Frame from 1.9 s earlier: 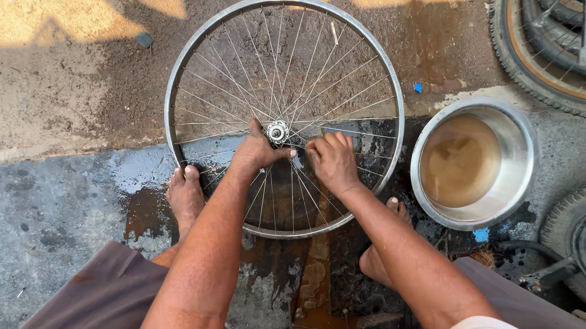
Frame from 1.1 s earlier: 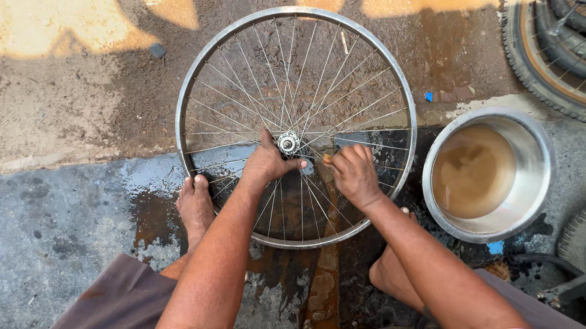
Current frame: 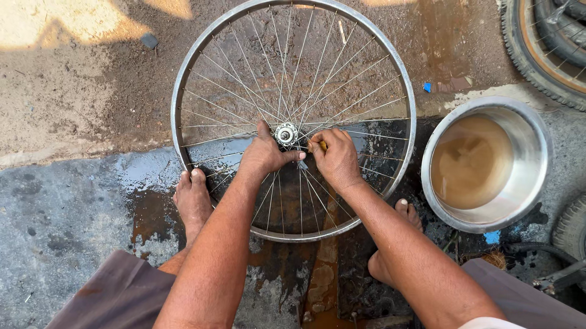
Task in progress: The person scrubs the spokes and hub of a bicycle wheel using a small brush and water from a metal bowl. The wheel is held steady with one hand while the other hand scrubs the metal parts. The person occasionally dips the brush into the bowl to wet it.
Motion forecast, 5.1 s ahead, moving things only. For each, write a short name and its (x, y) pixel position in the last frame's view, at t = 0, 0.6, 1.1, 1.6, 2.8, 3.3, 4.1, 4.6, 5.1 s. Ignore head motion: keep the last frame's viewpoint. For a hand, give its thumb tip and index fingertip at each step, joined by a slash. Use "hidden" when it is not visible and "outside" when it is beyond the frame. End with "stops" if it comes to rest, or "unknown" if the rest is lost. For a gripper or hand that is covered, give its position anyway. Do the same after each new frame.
small yellow-brown scrubbing brush: (320, 145) (317, 142) (316, 151) hidden (306, 144) (320, 150) stops
left hand: (304, 158)/(254, 120) (305, 160)/(257, 124) (303, 159)/(256, 124) (304, 163)/(257, 124) (283, 160)/(262, 99) (281, 155)/(272, 99) (290, 163)/(271, 101) stops
right hand: (312, 145)/(317, 142) (314, 143)/(316, 145) (316, 155)/(315, 147) (311, 155)/(307, 146) (310, 142)/(311, 140) (313, 145)/(316, 145) (324, 153)/(325, 149) (311, 154)/(308, 147) (319, 157)/(317, 150)

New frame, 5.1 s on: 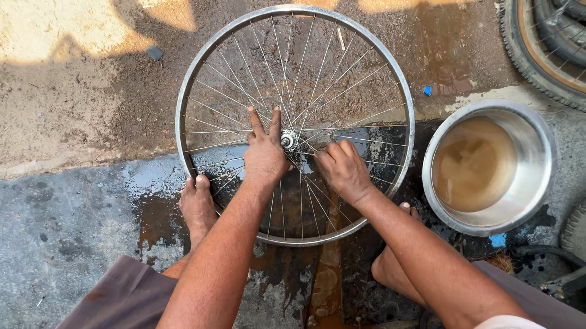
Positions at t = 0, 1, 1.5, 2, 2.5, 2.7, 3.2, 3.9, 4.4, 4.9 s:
small yellow-brown scrubbing brush: (320, 152) (338, 148) (350, 155) (326, 141) (320, 141) (315, 139) (318, 140) (331, 142) (313, 145) (317, 143)
left hand: (292, 169)/(273, 106) (292, 166)/(272, 105) (307, 165)/(259, 137) (292, 161)/(281, 114) (298, 168)/(284, 106) stops
right hand: (320, 159)/(317, 152) (340, 155)/(341, 142) (358, 155)/(353, 147) (326, 140)/(327, 132) (322, 143)/(325, 138) (315, 138)/(319, 135) (316, 139)/(322, 139) (329, 141)/(329, 137) (317, 151)/(313, 140) (320, 155)/(314, 145)

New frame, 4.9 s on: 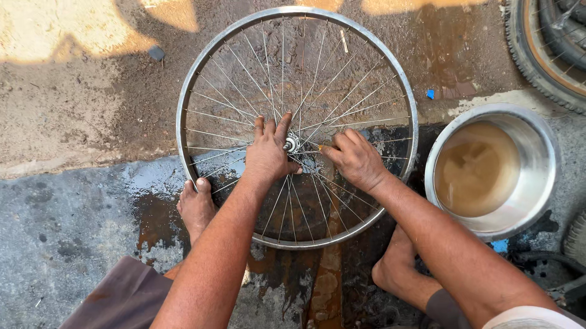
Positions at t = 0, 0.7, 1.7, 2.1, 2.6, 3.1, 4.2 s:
small yellow-brown scrubbing brush: (321, 149) (337, 149) (333, 146) (334, 148) (335, 150) (325, 146) (318, 148)
left hand: (298, 176)/(287, 112) (300, 175)/(288, 112) (316, 165)/(270, 120) (317, 166)/(272, 120) (312, 172)/(274, 128) (311, 170)/(276, 128) (304, 173)/(274, 125)
right hand: (325, 162)/(318, 151) (337, 154)/(337, 150) (332, 148)/(333, 145) (319, 147)/(324, 146) (325, 150)/(329, 152) (331, 153)/(330, 149) (325, 162)/(321, 152)

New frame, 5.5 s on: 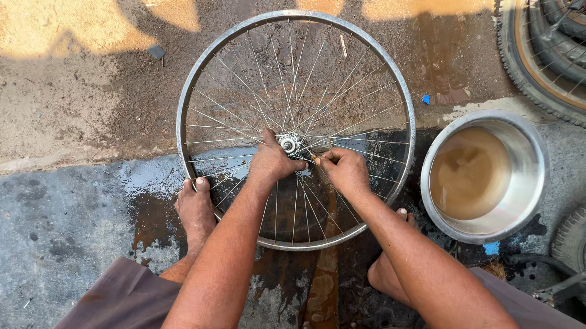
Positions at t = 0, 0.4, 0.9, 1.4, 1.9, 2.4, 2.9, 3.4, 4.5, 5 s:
silver spoked bicycle wheel: (289, 142) (291, 140) (292, 140) (292, 138) (293, 141) (291, 139) (291, 139) (292, 138) (314, 147) (305, 157)
small yellow-brown scrubbing brush: (318, 161) (326, 155) (316, 157) (312, 159) (310, 159) (331, 172) (335, 166) (328, 161) (377, 176) (348, 167)
left hand: (306, 168)/(265, 132) (308, 167)/(265, 131) (304, 174)/(265, 128) (305, 173)/(267, 129) (305, 175)/(267, 129) (303, 174)/(266, 130) (304, 173)/(265, 128) (305, 173)/(265, 127) (295, 147)/(292, 141) (274, 140)/(283, 137)
right hand: (317, 160)/(321, 161) (325, 154)/(325, 149) (313, 164)/(315, 157) (310, 162)/(311, 157) (312, 165)/(312, 162) (329, 173)/(332, 170) (333, 169)/(335, 163) (329, 160)/(332, 157) (391, 163)/(389, 163) (356, 156)/(351, 153)

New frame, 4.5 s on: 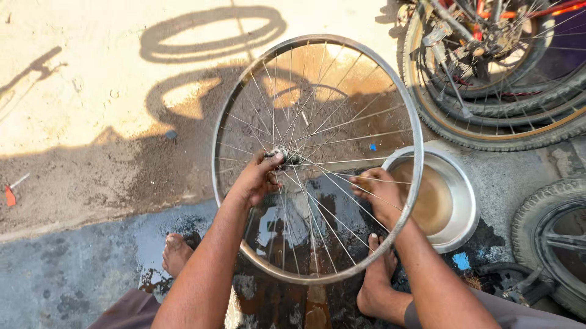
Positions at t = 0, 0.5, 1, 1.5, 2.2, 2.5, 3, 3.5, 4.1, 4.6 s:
silver spoked bicycle wheel: (298, 158) (285, 158) (271, 166) (292, 158) (272, 150) (272, 153) (274, 156) stops
small yellow-brown scrubbing brush: (356, 184) (327, 173) (301, 173) (318, 166) (305, 198) (388, 159) (434, 164) (293, 161) stops
left hand: (280, 157)/(279, 156) (257, 139)/(268, 145) (168, 161)/(167, 157) (213, 166)/(193, 144) (282, 172)/(262, 142) (278, 179)/(261, 142) (279, 187)/(261, 145) stops
right hand: (367, 171)/(366, 172) (333, 162)/(329, 161) (302, 164)/(302, 167) (317, 163)/(318, 166) (305, 198)/(304, 192) (390, 159)/(391, 156) (429, 164)/(426, 161) (295, 163)/(295, 158) stops

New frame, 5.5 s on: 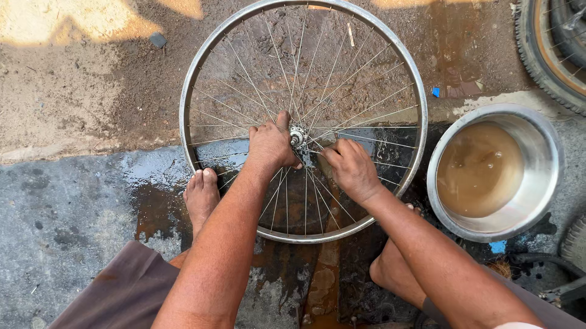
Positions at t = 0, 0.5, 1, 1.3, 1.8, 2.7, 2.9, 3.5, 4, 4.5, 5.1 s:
small yellow-brown scrubbing brush: (323, 153) (327, 156) (339, 164) (336, 149) (319, 156) (316, 162) (310, 152) (305, 152) (315, 162) (318, 162) (341, 148)
left hand: (301, 170)/(284, 116) (299, 170)/(283, 118) (298, 169)/(281, 118) (292, 166)/(284, 118) (282, 146)/(307, 107) (296, 168)/(294, 100) (296, 171)/(294, 103) (294, 170)/(294, 103) (297, 170)/(295, 103) (295, 171)/(294, 104) (285, 166)/(307, 105)
right hand: (326, 158)/(322, 150) (329, 164)/(331, 158) (341, 165)/(343, 162) (339, 151)/(340, 146) (323, 153)/(322, 149) (319, 157)/(320, 157) (315, 152)/(316, 153) (310, 159)/(308, 152) (316, 167)/(315, 161) (324, 165)/(324, 162) (341, 146)/(343, 145)

